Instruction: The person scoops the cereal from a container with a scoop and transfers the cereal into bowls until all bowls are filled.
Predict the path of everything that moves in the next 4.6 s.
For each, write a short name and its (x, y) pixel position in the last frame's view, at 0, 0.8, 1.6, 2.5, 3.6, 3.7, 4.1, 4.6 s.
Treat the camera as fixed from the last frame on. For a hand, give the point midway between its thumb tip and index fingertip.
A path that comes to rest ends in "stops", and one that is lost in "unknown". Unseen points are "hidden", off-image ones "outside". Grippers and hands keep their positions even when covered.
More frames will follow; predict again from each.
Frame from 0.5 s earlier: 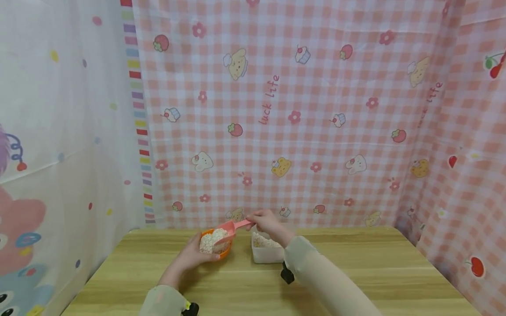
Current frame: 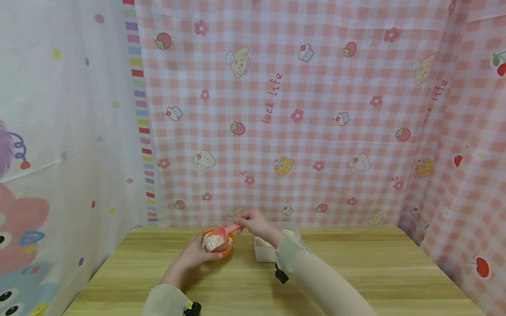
pink plastic scoop: (221, 234) (233, 231) (238, 225) (276, 218) (283, 235) (282, 235) (275, 235) (274, 235)
left hand: (214, 239) (214, 239) (213, 238) (250, 221) (260, 231) stops
right hand: (235, 220) (243, 215) (248, 208) (288, 205) (294, 221) (292, 222) (287, 223) (281, 223)

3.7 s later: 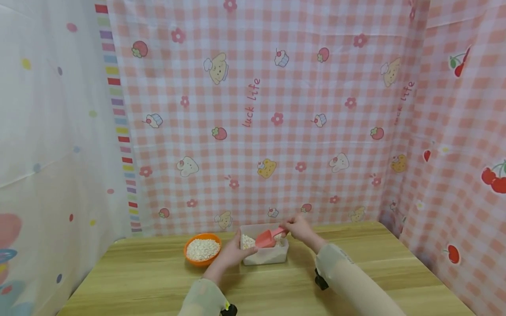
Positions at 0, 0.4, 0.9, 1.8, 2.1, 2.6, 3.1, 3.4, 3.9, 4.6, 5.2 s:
pink plastic scoop: (269, 237) (262, 237) (260, 238) (260, 237) (263, 236) (268, 228) (269, 224) (266, 220) (254, 217) (230, 220) (216, 231)
left hand: (247, 234) (247, 234) (247, 234) (247, 234) (247, 234) (247, 234) (246, 233) (240, 226) (216, 219) (202, 237) (205, 244)
right hand: (278, 223) (273, 224) (267, 225) (273, 224) (278, 224) (283, 220) (283, 215) (281, 212) (270, 209) (246, 210) (230, 216)

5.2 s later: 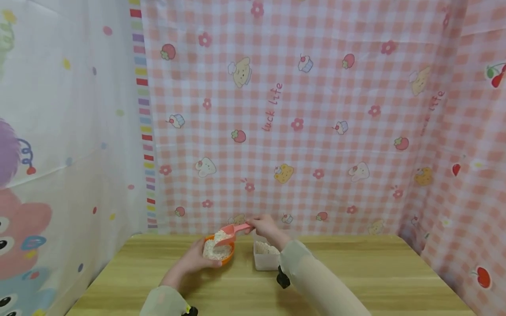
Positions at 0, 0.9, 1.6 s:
pink plastic scoop: (230, 233) (230, 234) (242, 229)
right hand: (245, 219) (238, 217) (252, 212)

